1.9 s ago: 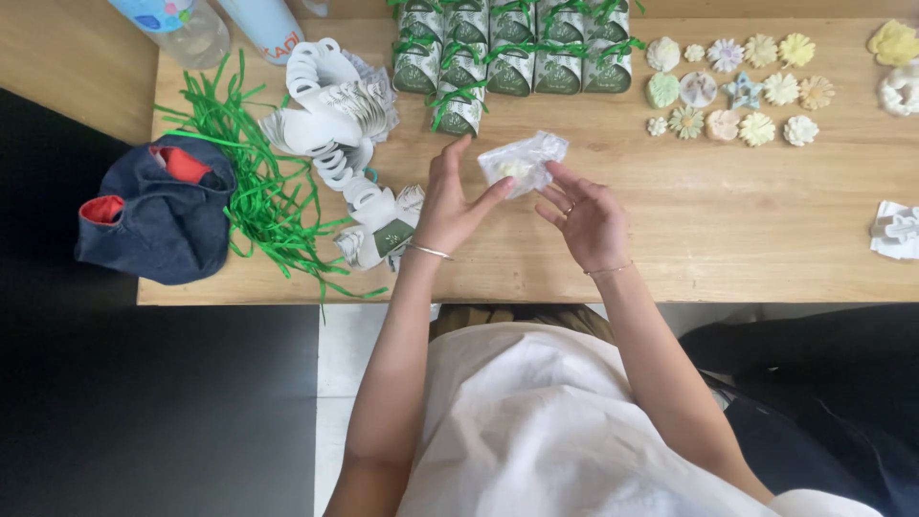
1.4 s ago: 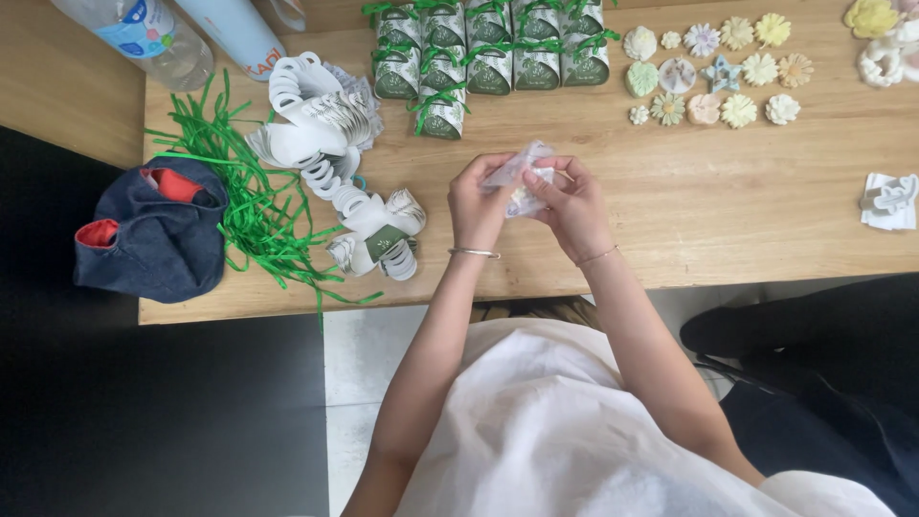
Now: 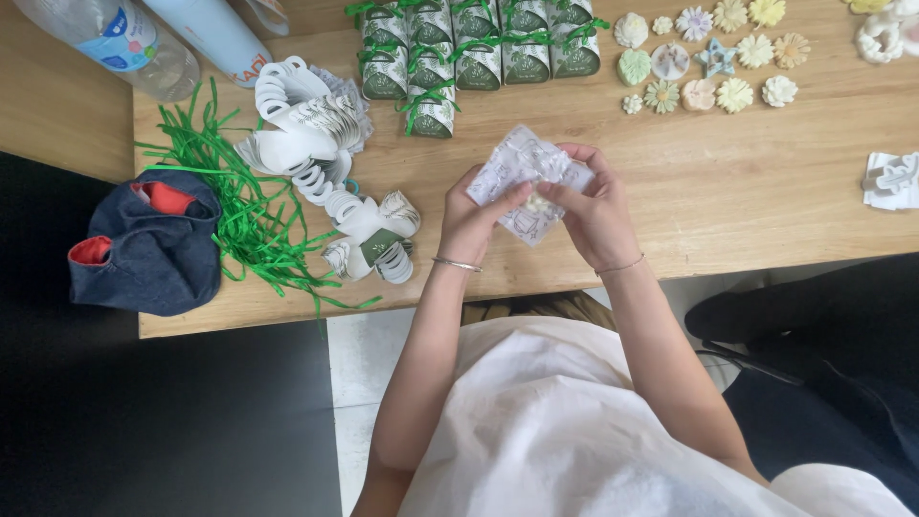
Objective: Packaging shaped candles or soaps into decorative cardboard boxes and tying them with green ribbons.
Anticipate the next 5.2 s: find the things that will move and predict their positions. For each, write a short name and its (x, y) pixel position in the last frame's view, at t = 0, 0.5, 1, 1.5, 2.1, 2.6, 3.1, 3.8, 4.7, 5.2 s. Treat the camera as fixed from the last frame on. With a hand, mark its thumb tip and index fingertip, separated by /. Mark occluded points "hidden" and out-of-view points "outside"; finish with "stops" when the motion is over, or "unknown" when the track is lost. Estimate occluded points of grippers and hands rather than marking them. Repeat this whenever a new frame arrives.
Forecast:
clear plastic bag with printed paper: (528, 182) (517, 172) (504, 166) (519, 180) (431, 171) (433, 177) (437, 177) (443, 181) (449, 225) (424, 255)
small cream flower-shaped soap: (536, 200) (527, 184) (518, 177) (537, 186) (548, 169) (562, 135) (572, 125) (596, 145) (807, 114) (801, 79)
left hand: (523, 191)/(515, 168) (501, 180)/(484, 168) (495, 173)/(477, 151) (513, 181)/(508, 161) (408, 170)/(418, 155) (416, 175)/(424, 161) (421, 174)/(429, 162) (434, 175)/(442, 170) (436, 217)/(448, 211) (426, 241)/(440, 237)
right hand: (551, 182)/(559, 147) (557, 190)/(571, 166) (555, 188)/(555, 174) (556, 194)/(531, 176) (565, 167)/(544, 144) (568, 142)/(567, 105) (577, 142)/(582, 113) (616, 140)/(604, 122) (797, 111)/(817, 109) (795, 83)/(823, 66)

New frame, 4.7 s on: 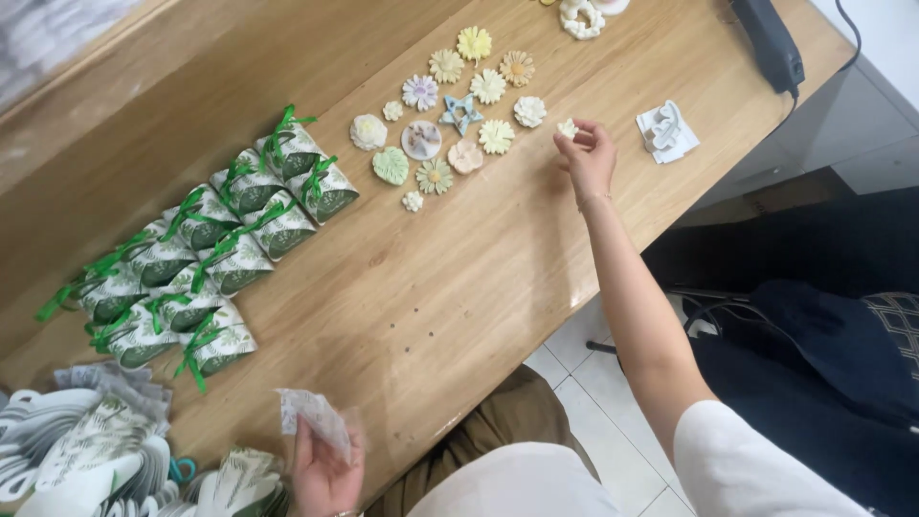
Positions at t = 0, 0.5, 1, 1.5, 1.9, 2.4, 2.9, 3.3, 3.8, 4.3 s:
clear plastic bag with printed paper: (319, 421) (323, 439) (397, 323) (361, 382) outside outside (285, 482) (195, 413) (73, 448) (107, 420)
small cream flower-shaped soap: (567, 129) (547, 94) (558, 105) stops
large stack of flat cardboard box blanks: (75, 457) (75, 457) (75, 457) (75, 457) (75, 457) (75, 457) (75, 457) (71, 480) outside (0, 507)
left hand: (299, 424)/(309, 408) (318, 424)/(331, 406) (371, 326)/(366, 324) (318, 396)/(318, 400) (359, 491)/(324, 476) outside outside (107, 442)/(0, 485) outside outside
right hand: (556, 134)/(572, 122) (543, 101)/(555, 78) (457, 282)/(442, 267) (401, 379)/(409, 387) (387, 488)/(386, 468) (300, 516)/(291, 497) (298, 482)/(288, 457) (224, 418)/(210, 403) (102, 423)/(41, 421) (139, 401)/(90, 409)

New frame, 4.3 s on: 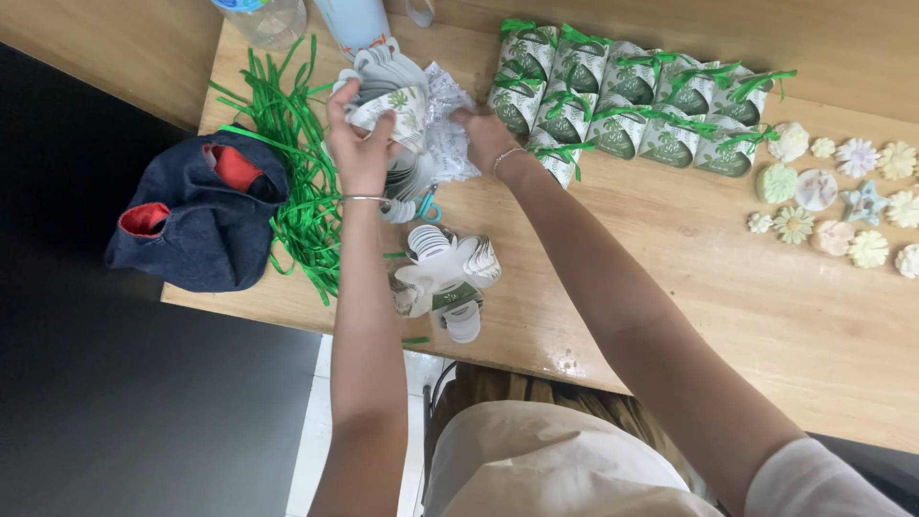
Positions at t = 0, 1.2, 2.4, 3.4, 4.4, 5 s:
clear plastic bag with printed paper: (449, 132) (495, 147) hidden hidden hidden hidden
large stack of flat cardboard box blanks: (388, 118) (421, 138) (440, 137) stops
green and white cardboard gift box: (554, 161) (554, 161) (613, 295) (598, 308) (605, 298) (612, 303)
green ribbon: (560, 151) (560, 151) (622, 279) (613, 285) (620, 277) (670, 318)
left hand: (392, 114)/(359, 83) (491, 143)/(448, 102) (602, 314)/(623, 285) (602, 321)/(604, 297) (605, 316)/(605, 305) (606, 313)/(603, 279)
right hand: (480, 143)/(455, 115) (616, 188)/(622, 170) (640, 305)/(637, 298) (616, 306)/(625, 305) (615, 312)/(629, 307) (761, 326)/(759, 326)

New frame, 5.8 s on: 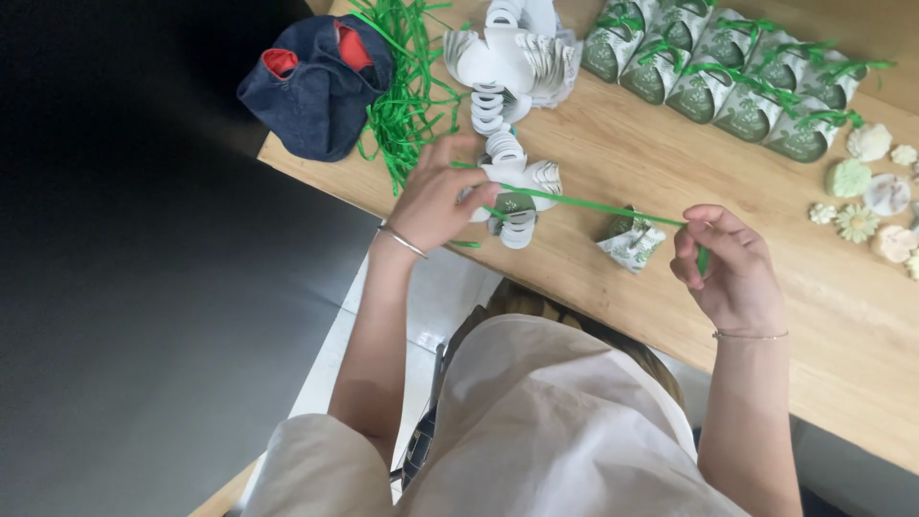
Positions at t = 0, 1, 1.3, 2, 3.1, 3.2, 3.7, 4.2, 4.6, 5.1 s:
green ribbon: (589, 205) (418, 108) hidden hidden hidden hidden hidden hidden hidden hidden
left hand: (496, 190)/(490, 188) (419, 106)/(416, 87) (423, 134)/(401, 99) (623, 280)/(640, 212) (624, 255)/(634, 234) (624, 251)/(638, 239) (626, 261)/(635, 228) (625, 237)/(632, 213) (611, 258)/(614, 227) (607, 243)/(618, 203)
right hand: (702, 225)/(693, 223) (700, 237)/(679, 222) (704, 240)/(687, 224) (627, 270)/(662, 211) (696, 253)/(690, 258) (695, 253)/(694, 256) (629, 241)/(631, 245) (630, 246)/(632, 251) (637, 241)/(624, 240) (627, 247)/(625, 261)

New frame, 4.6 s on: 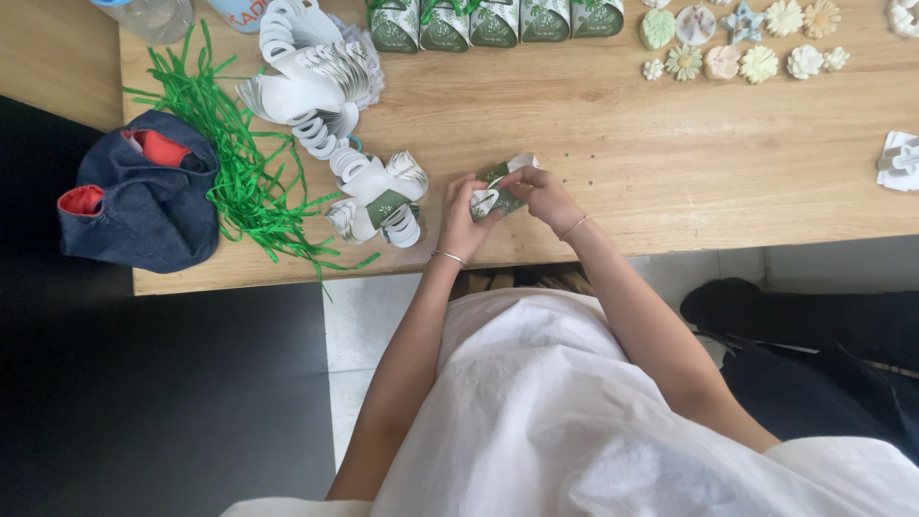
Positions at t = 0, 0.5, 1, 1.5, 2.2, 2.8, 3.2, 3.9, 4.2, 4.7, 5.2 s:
clear plastic bag with printed paper: hidden (492, 191) (494, 199) (488, 175) (513, 147) (522, 150) (535, 145) (515, 131) (523, 134) (525, 142) (525, 121)
white bear-shaped soap: hidden hidden (493, 199) (492, 173) hidden hidden hidden (504, 125) (511, 132) (522, 143) (557, 138)
left hand: (499, 212)/(484, 185) (485, 203)/(474, 162) (491, 231)/(477, 158) (491, 227)/(446, 154) (497, 129)/(499, 97) (539, 158)/(503, 110) (513, 156)/(504, 113) (483, 118)/(471, 88) (471, 121)/(474, 86) (485, 133)/(505, 118) (488, 120)/(501, 101)
right hand: (512, 185)/(502, 189) (513, 192)/(519, 204) (497, 216)/(509, 191) (518, 171)/(520, 165) (573, 179)/(554, 177) (558, 128)/(557, 103) (603, 104)/(595, 101) (589, 140)/(593, 132) (549, 159)/(546, 140) (530, 175)/(540, 128) (576, 151)/(558, 124)

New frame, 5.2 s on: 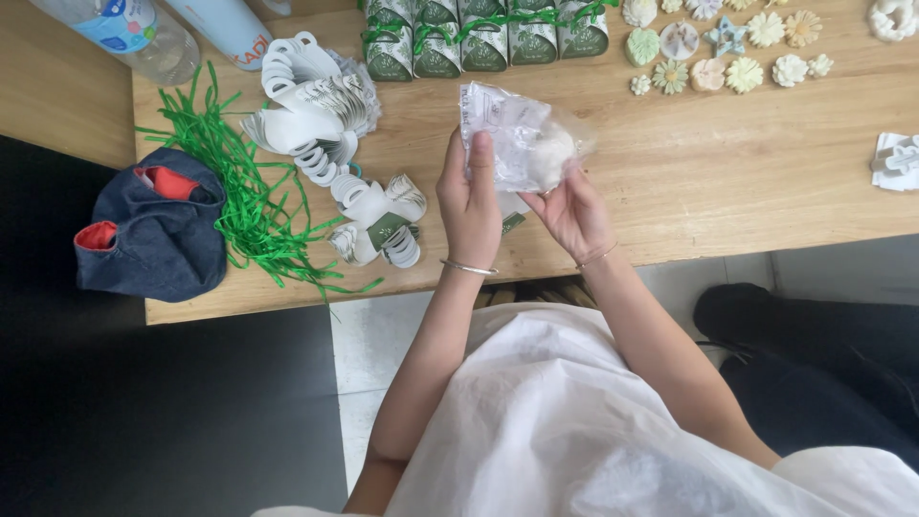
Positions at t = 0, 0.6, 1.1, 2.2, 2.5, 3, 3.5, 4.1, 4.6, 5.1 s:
clear plastic bag with printed paper: (514, 139) (417, 156) (430, 166) (495, 176) (539, 154) (555, 198) (510, 230) (473, 200) (481, 228) (467, 223)
white bear-shaped soap: (549, 154) (608, 126) (629, 127) (658, 107) (664, 107) (648, 120) stops
left hand: (479, 140)/(492, 120) (383, 159)/(397, 144) (401, 163)/(414, 154) (483, 169)/(477, 159) (507, 155)/(492, 125) (513, 182)/(507, 177) (523, 209)/(474, 128) (468, 188)/(450, 191) (486, 204)/(463, 173) (460, 192)/(432, 137)
right hand: (568, 165)/(550, 140) (631, 135)/(620, 102) (638, 148)/(658, 111) (647, 117)/(685, 92) (640, 108)/(697, 80) (557, 138)/(569, 139) (506, 159)/(522, 153) (512, 175)/(514, 153) (493, 195)/(487, 185) (496, 191)/(486, 158)

